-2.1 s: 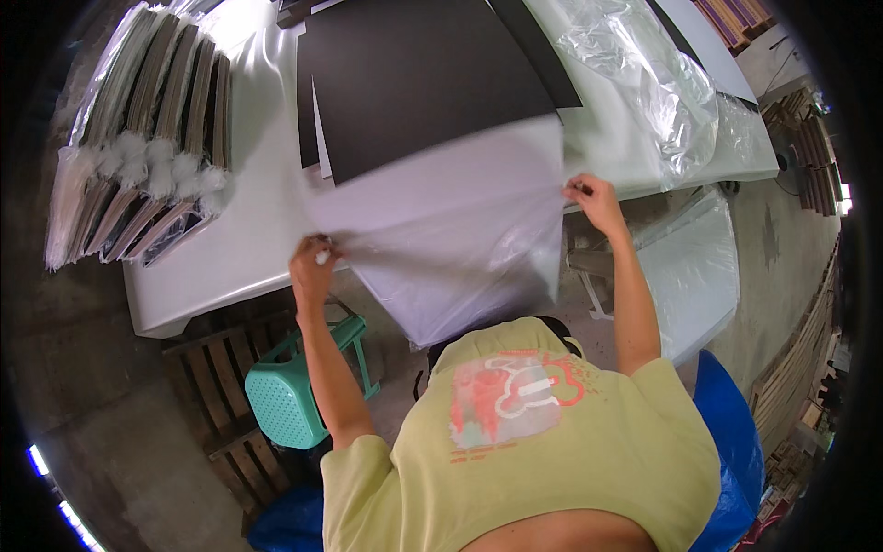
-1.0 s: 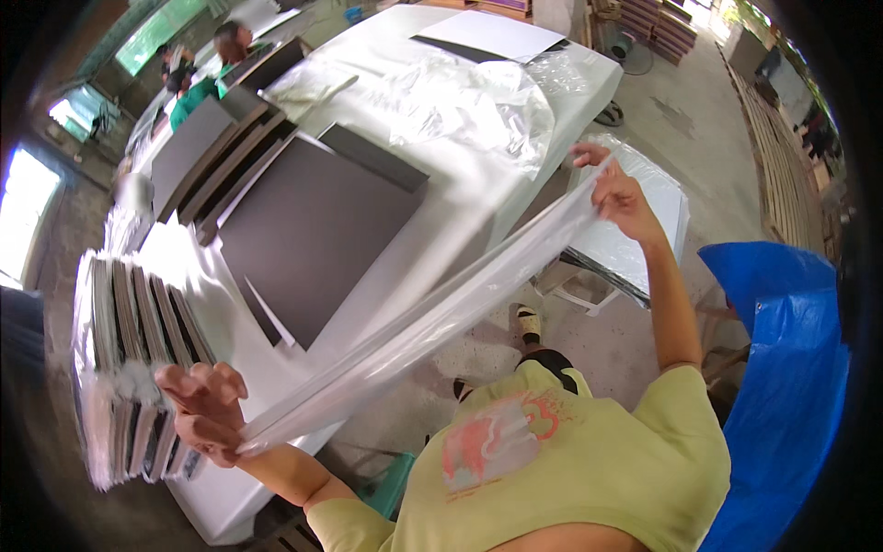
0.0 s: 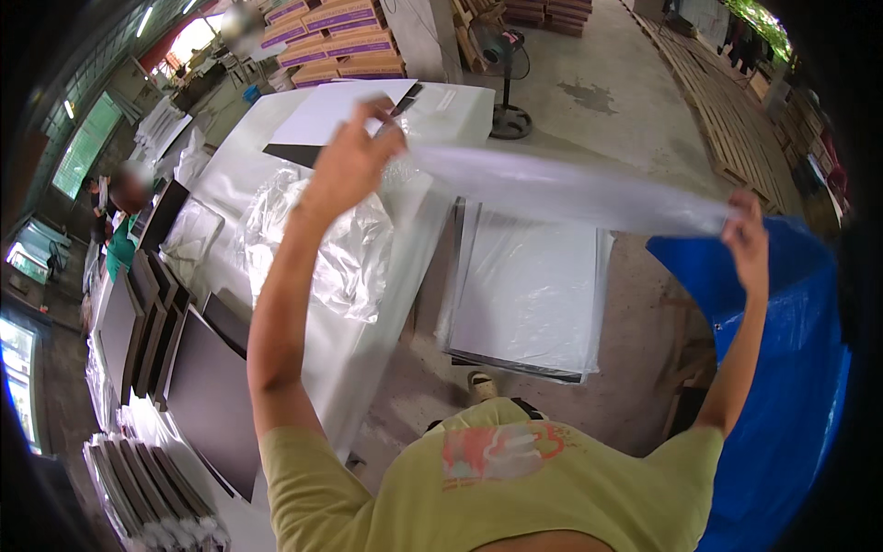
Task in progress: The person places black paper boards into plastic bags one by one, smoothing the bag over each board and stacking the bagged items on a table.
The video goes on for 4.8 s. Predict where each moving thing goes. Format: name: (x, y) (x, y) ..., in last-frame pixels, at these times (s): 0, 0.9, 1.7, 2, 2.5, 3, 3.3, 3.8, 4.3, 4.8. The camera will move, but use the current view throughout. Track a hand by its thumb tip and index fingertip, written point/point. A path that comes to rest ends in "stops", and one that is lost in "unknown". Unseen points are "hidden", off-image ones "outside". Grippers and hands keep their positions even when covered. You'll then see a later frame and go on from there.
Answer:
black-and-white board in clear bag: (566, 190) (508, 280) stops
bunch of clear plastic bags: (331, 248) (331, 248) (208, 262) (220, 407) (358, 527) (320, 524) (304, 542) outside (296, 497) (233, 545)
clear plastic bag: hidden hidden hidden hidden hidden hidden outside (302, 514) (281, 526) (264, 536)
left hand: (394, 152)/(395, 143) (379, 302)/(348, 268) (75, 276)/(52, 267) (139, 473)/(102, 437) outside/(270, 544) outside outside outside (253, 516)/(252, 506) outside/(211, 546)
right hand: (723, 234)/(728, 232) (597, 358)/(596, 347) (314, 279)/(305, 250) (263, 392)/(242, 346) (256, 544)/(241, 538) (254, 541)/(251, 539) (238, 541)/(243, 538) (255, 460)/(253, 446) (244, 499)/(247, 493) (326, 528)/(307, 520)

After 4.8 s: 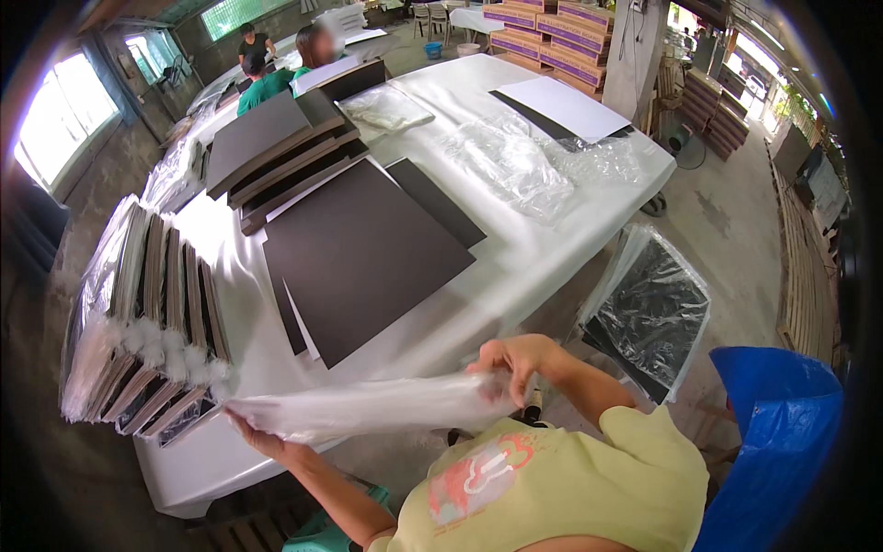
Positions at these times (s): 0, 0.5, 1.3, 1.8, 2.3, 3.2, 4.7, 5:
black-and-white paper board: (362, 255) (362, 255) (362, 255) (362, 255) (362, 255) (377, 300) (394, 334) (399, 331)
bunch of clear plastic bags: (255, 411) (374, 465) (398, 452) (270, 443) (363, 451) (347, 442) (333, 441) (326, 432)
clear plastic bag: (379, 407) (528, 344) (486, 347) (381, 407) (412, 363) (435, 380) (425, 392) (424, 377)
left hand: (239, 419)/(241, 396) (300, 428)/(314, 392) (394, 458)/(403, 431) (280, 450)/(278, 424) (343, 411)/(326, 398) (361, 430)/(352, 429) (335, 411)/(324, 400) (327, 387)/(321, 384)
right hand: (512, 408)/(477, 397) (579, 325)/(526, 288) (596, 305)/(536, 248) (529, 389)/(464, 357) (495, 290)/(485, 265) (515, 312)/(514, 301) (484, 310)/(485, 304) (474, 290)/(475, 288)

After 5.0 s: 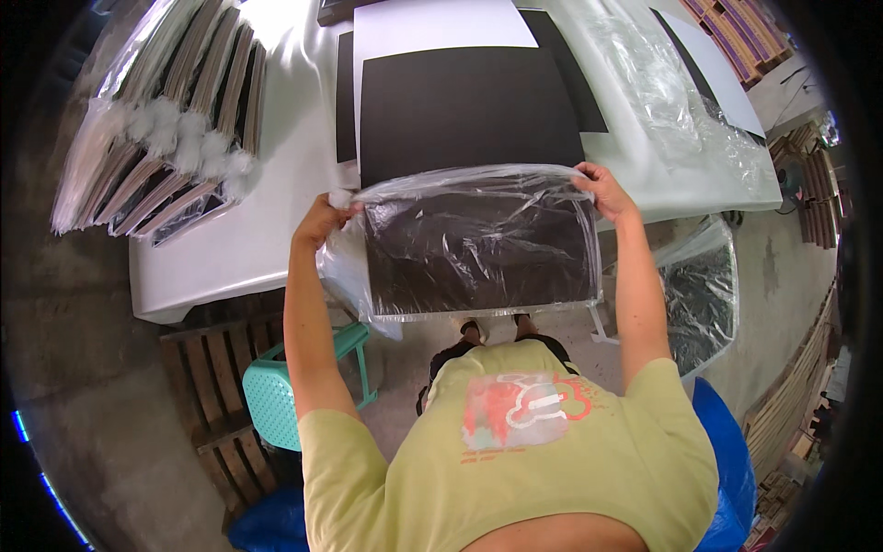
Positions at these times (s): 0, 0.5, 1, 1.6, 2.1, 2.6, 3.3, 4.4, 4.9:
black-and-white paper board: (476, 179) (484, 221) (495, 242) (702, 292) (788, 322) (791, 325) (709, 310) (697, 312) (697, 312)
bunch of clear plastic bags: (342, 262) (373, 317) (358, 283) (517, 290) (766, 228) (789, 228) (669, 242) (443, 267) (326, 292)
clear plastic bag: (479, 241) (487, 284) (492, 272) (693, 301) (782, 326) (789, 323) (711, 306) (697, 312) (697, 312)
clear plastic bag: hidden hidden hidden hidden hidden hidden hidden (465, 240) (403, 271)
left hand: (364, 210)/(356, 204) (383, 283)/(379, 272) (346, 262)/(362, 258) (516, 256)/(544, 249) (800, 174)/(806, 201) (766, 223)/(767, 229) (666, 264)/(653, 262) (432, 221)/(441, 218) (292, 270)/(300, 266)
right hand: (575, 178)/(575, 177) (593, 238)/(596, 230) (611, 248)/(618, 237) (743, 321)/(753, 314) (809, 373)/(812, 377) (752, 425)/(758, 426) (642, 403)/(645, 399) (469, 207)/(466, 210) (499, 201)/(494, 199)

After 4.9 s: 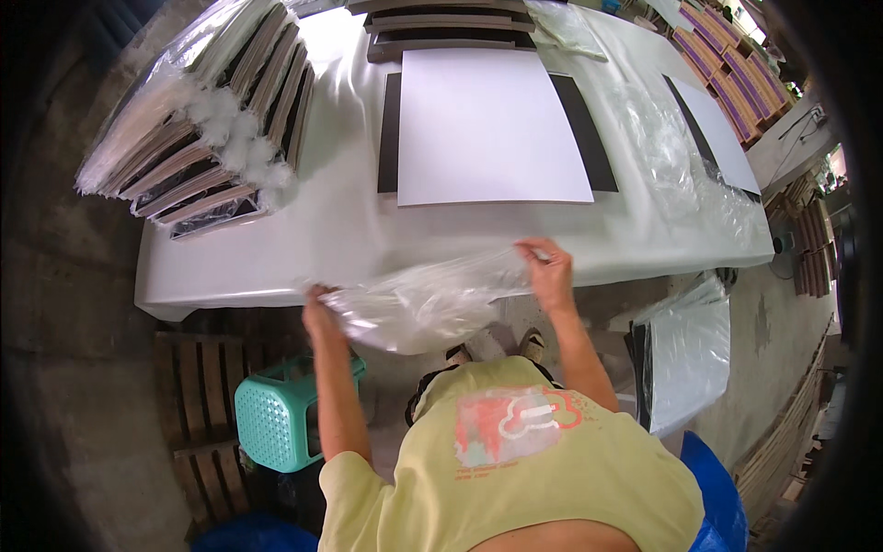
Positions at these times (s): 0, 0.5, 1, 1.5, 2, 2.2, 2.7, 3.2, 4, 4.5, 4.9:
black-and-white paper board: (490, 127) (490, 127) (490, 127) (490, 127) (490, 127) (490, 127) (490, 127) (491, 127) (497, 192) (505, 178) (492, 239)
bunch of clear plastic bags: (345, 315) (448, 364) (279, 262) (271, 337) (355, 326) (363, 342) (397, 298) (405, 302) (395, 323) (393, 317) (383, 334)
clear plastic bag: (428, 301) (449, 370) (457, 328) (501, 303) (504, 308) (434, 310) (497, 244) (491, 234) (493, 288) (501, 247) (494, 339)
left hand: (315, 289)/(323, 286) (490, 348)/(457, 238) (279, 258)/(299, 243) (360, 298)/(377, 268) (373, 315)/(382, 299) (309, 287)/(323, 259) (392, 224)/(383, 201) (393, 219)/(388, 197) (381, 290)/(380, 278) (403, 241)/(398, 223) (401, 343)/(399, 322)
right hand: (523, 243)/(519, 242) (473, 266)/(470, 255) (603, 380)/(591, 364) (576, 359)/(560, 341) (584, 300)/(574, 287) (556, 358)/(547, 346) (596, 219)/(603, 210) (585, 212)/(590, 194) (602, 282)/(601, 273) (597, 224)/(597, 211) (594, 314)/(595, 304)

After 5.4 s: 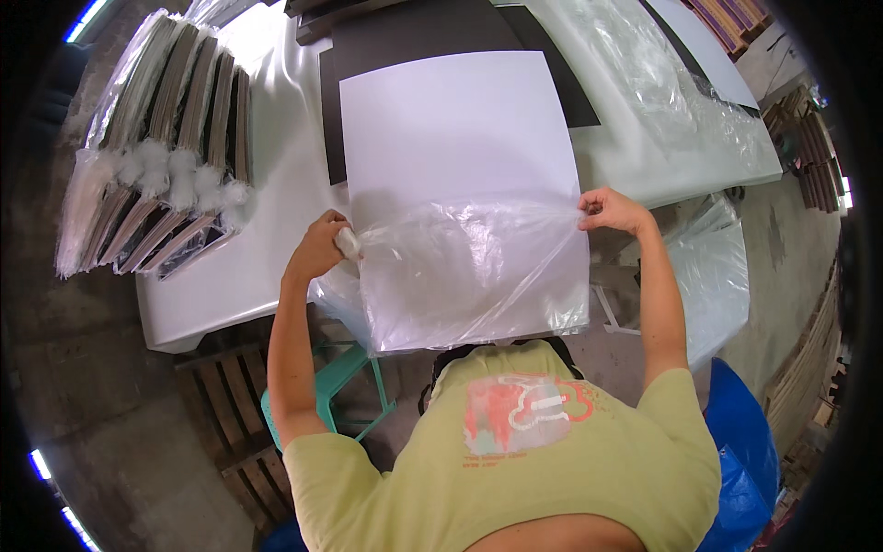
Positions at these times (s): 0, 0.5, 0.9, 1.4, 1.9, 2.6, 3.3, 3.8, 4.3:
black-and-white paper board: (466, 200) (477, 196) (495, 250) (559, 258) (704, 272) (820, 294) (707, 303) (696, 291) (696, 291)
bunch of clear plastic bags: (339, 283) (376, 315) (374, 304) (366, 288) (506, 255) (798, 211) (662, 235) (567, 312) (544, 286)
clear plastic bag: (472, 273) (474, 295) (493, 261) (553, 267) (686, 277) (817, 291) (711, 302) (697, 291) (697, 291)
left hand: (358, 256)/(353, 235) (364, 296)/(372, 289) (342, 283)/(358, 275) (344, 228)/(367, 217) (525, 144)/(575, 137) (823, 182)/(823, 185) (629, 254)/(629, 249) (585, 285)/(581, 284) (541, 255)/(539, 229)
right hand: (583, 223)/(582, 211) (584, 252)/(581, 245) (625, 260)/(627, 248) (686, 282)/(698, 276) (753, 332)/(765, 324) (818, 394)/(821, 396) (652, 374)/(655, 372) (669, 330)/(669, 326) (547, 261)/(548, 260)

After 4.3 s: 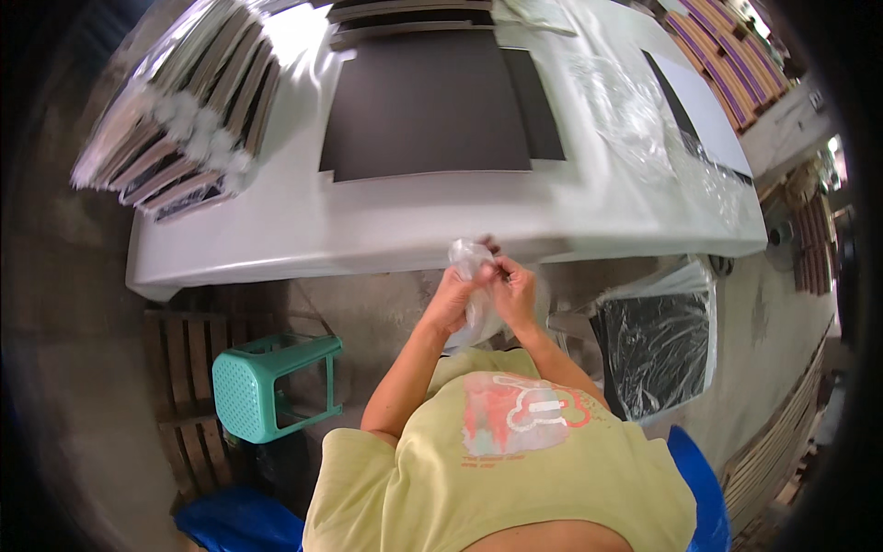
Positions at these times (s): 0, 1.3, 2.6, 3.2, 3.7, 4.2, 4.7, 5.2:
bunch of clear plastic bags: (476, 290) (366, 287) (393, 267) (217, 243) (239, 270) (266, 301) (265, 263) (336, 313)
clear plastic bag: hidden (388, 275) (427, 263) (330, 274) (299, 286) (424, 244) (406, 239) (453, 252)
left hand: (474, 257)/(481, 239) (335, 248)/(354, 260) (404, 231)/(410, 228) (184, 250)/(212, 219) (217, 265)/(236, 235) (251, 270)/(266, 237) (266, 271)/(278, 241) (336, 312)/(347, 301)
right hand: (481, 267)/(485, 267) (398, 228)/(398, 230) (449, 230)/(441, 220) (479, 322)/(467, 307) (466, 314)/(436, 298) (455, 307)/(438, 289) (521, 228)/(511, 214) (627, 208)/(609, 161)

